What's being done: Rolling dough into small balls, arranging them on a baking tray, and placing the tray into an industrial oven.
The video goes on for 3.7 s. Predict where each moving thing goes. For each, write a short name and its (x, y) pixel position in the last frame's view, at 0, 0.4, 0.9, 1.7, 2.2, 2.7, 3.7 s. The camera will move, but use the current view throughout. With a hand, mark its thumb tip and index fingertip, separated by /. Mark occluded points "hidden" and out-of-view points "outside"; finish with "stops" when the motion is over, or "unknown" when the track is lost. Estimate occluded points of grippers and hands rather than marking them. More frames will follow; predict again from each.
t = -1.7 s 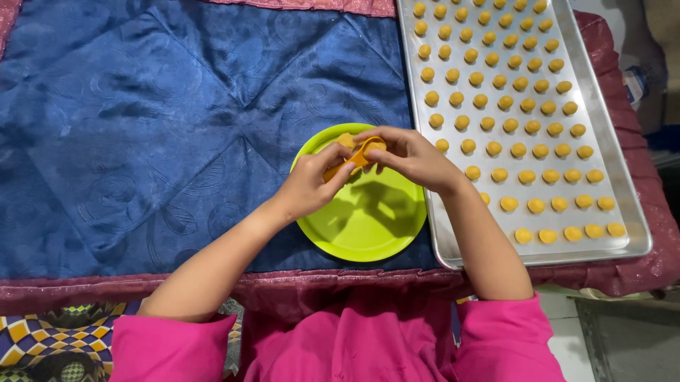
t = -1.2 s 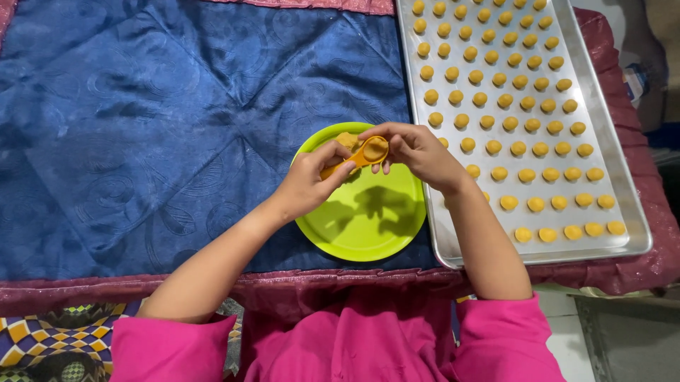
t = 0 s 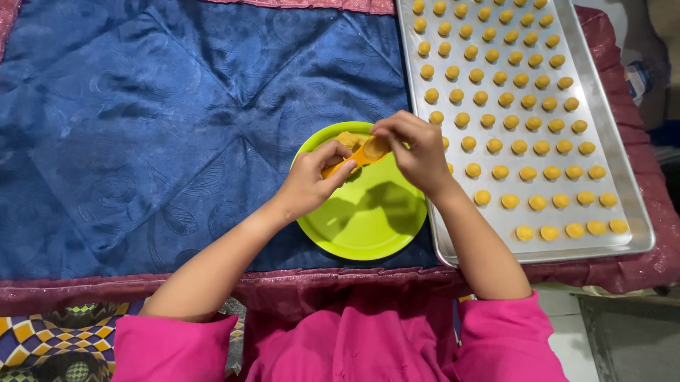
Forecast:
orange measuring spoon: (359, 157) (345, 140) (346, 139) (355, 157) (351, 140) (382, 173) (382, 173)
small yellow dough ball: (375, 147) (359, 127) (358, 126) (372, 143) (400, 108) (410, 114) hidden
left hand: (351, 164)/(352, 160) (340, 146)/(342, 143) (340, 144)/(340, 144) (349, 161)/(348, 159) (341, 148)/(337, 147) (340, 122)/(335, 97) (456, 103)/(480, 91)
right hand: (377, 129)/(371, 129) (385, 135)/(369, 104) (377, 134)/(366, 109) (360, 143)/(362, 128) (395, 116)/(393, 88) (397, 118)/(393, 98) (463, 152)/(504, 52)

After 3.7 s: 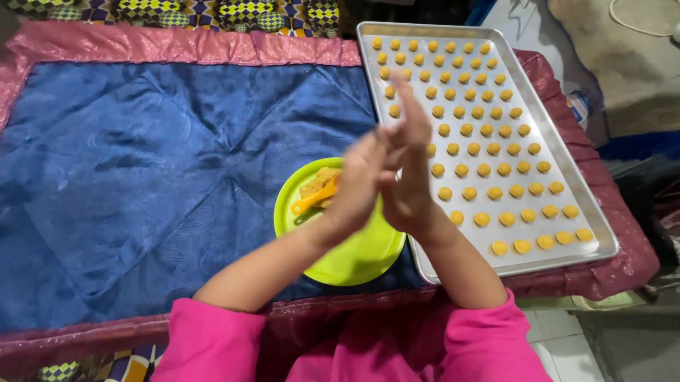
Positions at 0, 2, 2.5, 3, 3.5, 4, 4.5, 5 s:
small yellow dough ball: hidden hidden hidden hidden hidden (365, 169) (414, 167) (404, 175)
left hand: (383, 134)/(404, 122) (382, 168)/(426, 145) (367, 155)/(400, 114) (393, 166)/(419, 136) (400, 199)/(397, 133) (357, 120)/(399, 109) (405, 165)/(425, 145) (403, 178)/(413, 151)
right hand: (388, 172)/(399, 91) (363, 210)/(333, 139) (343, 205)/(326, 138) (360, 215)/(319, 131) (358, 224)/(323, 150) (366, 186)/(365, 149) (388, 170)/(408, 140) (381, 173)/(407, 152)

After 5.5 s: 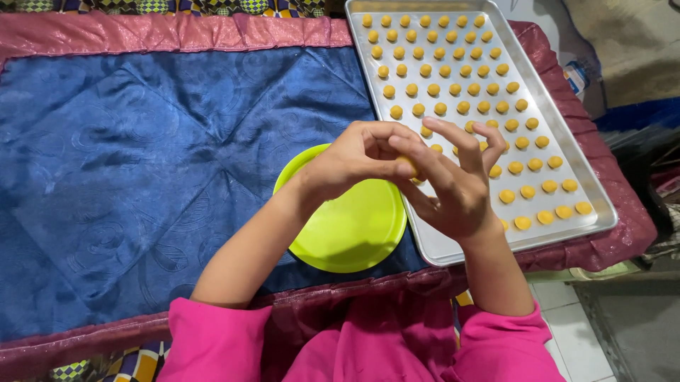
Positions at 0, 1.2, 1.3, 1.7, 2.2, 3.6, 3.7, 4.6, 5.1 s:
orange measuring spoon: (320, 187) (320, 187) (320, 187) (320, 187) (320, 187) (320, 187) (307, 176) (251, 130) (291, 150)
small yellow dough ball: (407, 166) (365, 168) (377, 165) (451, 189) (437, 207) stops
left hand: (408, 172)/(425, 147) (384, 200)/(406, 148) (383, 210)/(404, 141) (382, 229)/(398, 173) (383, 239)/(400, 190) (369, 212)/(378, 169) (341, 191)/(347, 153) (257, 145)/(258, 141) (291, 163)/(293, 164)
right hand: (383, 168)/(405, 140) (388, 197)/(383, 172) (400, 196)/(396, 172) (459, 211)/(458, 194) (443, 227)/(441, 206) (449, 200)/(428, 181) (445, 184)/(427, 162) (320, 193)/(314, 158) (324, 170)/(318, 162)

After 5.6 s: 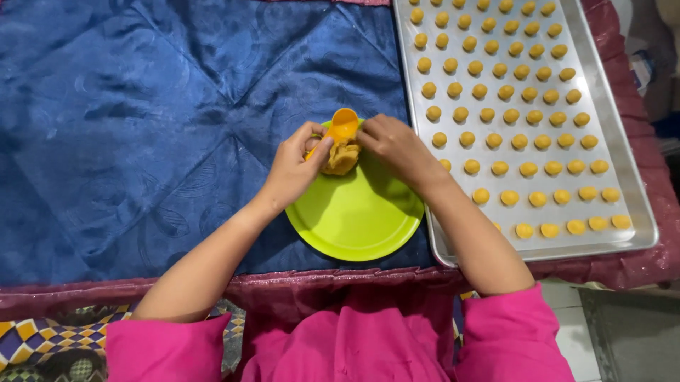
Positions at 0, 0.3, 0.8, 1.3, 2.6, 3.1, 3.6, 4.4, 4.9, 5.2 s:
orange measuring spoon: (339, 131) (341, 121) (337, 133) (335, 138) (336, 145) (334, 143) (333, 140) (341, 151) (337, 158) (339, 160)
small yellow dough ball: hidden (377, 114) (385, 124) (370, 151) (346, 165) (378, 151) (388, 123) (370, 136) (359, 143) (356, 143)
left hand: (328, 141)/(329, 141) (329, 136)/(332, 136) (329, 144)/(330, 144) (328, 146)/(329, 147) (325, 151)/(327, 153) (322, 148)/(327, 151) (323, 147)/(326, 149) (331, 158)/(333, 157) (338, 161)/(339, 160) (339, 161)/(341, 161)
right hand: (368, 133)/(362, 136) (376, 123)/(368, 101) (389, 133)/(372, 108) (363, 158)/(362, 138) (356, 183)/(353, 176) (381, 155)/(366, 147) (386, 131)/(374, 115) (369, 141)/(360, 126) (359, 152)/(358, 124) (355, 151)/(352, 138)

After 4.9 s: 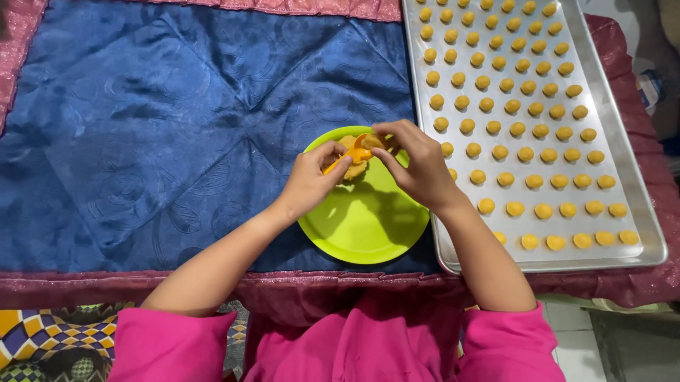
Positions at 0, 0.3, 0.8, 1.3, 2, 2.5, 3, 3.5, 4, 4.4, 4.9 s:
orange measuring spoon: (351, 155) (353, 156) (362, 162) (364, 165) (362, 160) (349, 143) (345, 136) (348, 138) (350, 140) (349, 141) (354, 144)
small yellow dough ball: (372, 141) (369, 142) (376, 156) (378, 162) (374, 154) (359, 134) (355, 128) (359, 129) (360, 132) (360, 133) (364, 137)
left hand: (351, 159)/(352, 159) (352, 159)/(354, 159) (357, 167)/(356, 165) (358, 170)/(358, 169) (355, 165)/(354, 164) (344, 151)/(346, 149) (342, 141)/(343, 143) (344, 144)/(346, 146) (346, 146)/(349, 148) (345, 146)/(348, 149) (349, 151)/(349, 150)
right hand: (372, 149)/(371, 123) (367, 150)/(365, 136) (374, 154)/(369, 134) (381, 160)/(366, 150) (387, 139)/(370, 126) (375, 143)/(366, 147) (370, 157)/(357, 141) (364, 157)/(357, 155) (367, 160)/(357, 159) (366, 161)/(359, 160) (368, 156)/(369, 116)

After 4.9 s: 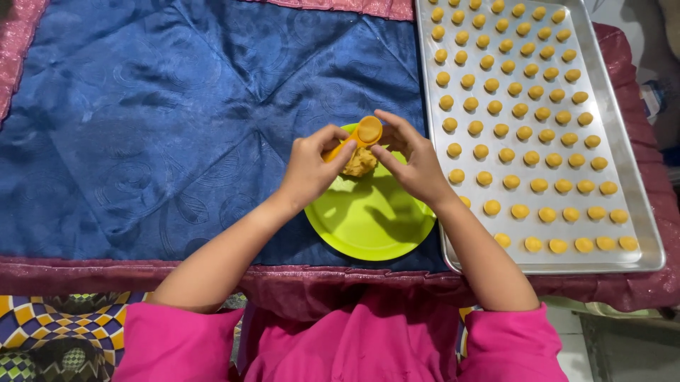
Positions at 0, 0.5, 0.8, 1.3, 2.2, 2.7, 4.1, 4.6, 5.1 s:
orange measuring spoon: (358, 138) (362, 151) (359, 152) (354, 143) (362, 158) (363, 158) (363, 158) hidden hidden
small yellow dough ball: (369, 131) (380, 140) (381, 143) (373, 134) (384, 142) (402, 133) (384, 122) hidden hidden
left hand: (354, 145)/(353, 144) (361, 156)/(357, 153) (361, 158)/(358, 157) (354, 148)/(350, 151) (355, 149)/(347, 131) (354, 147)/(349, 133) (400, 73)/(441, 67) (349, 55)/(413, 47) (375, 118)/(409, 79)
right hand: (372, 150)/(375, 110) (368, 147)/(372, 130) (375, 139)/(375, 129) (375, 132)/(378, 124) (385, 143)/(375, 131) (394, 132)/(388, 125) (382, 124)/(388, 96) (360, 134)/(369, 36) (360, 167)/(351, 71)

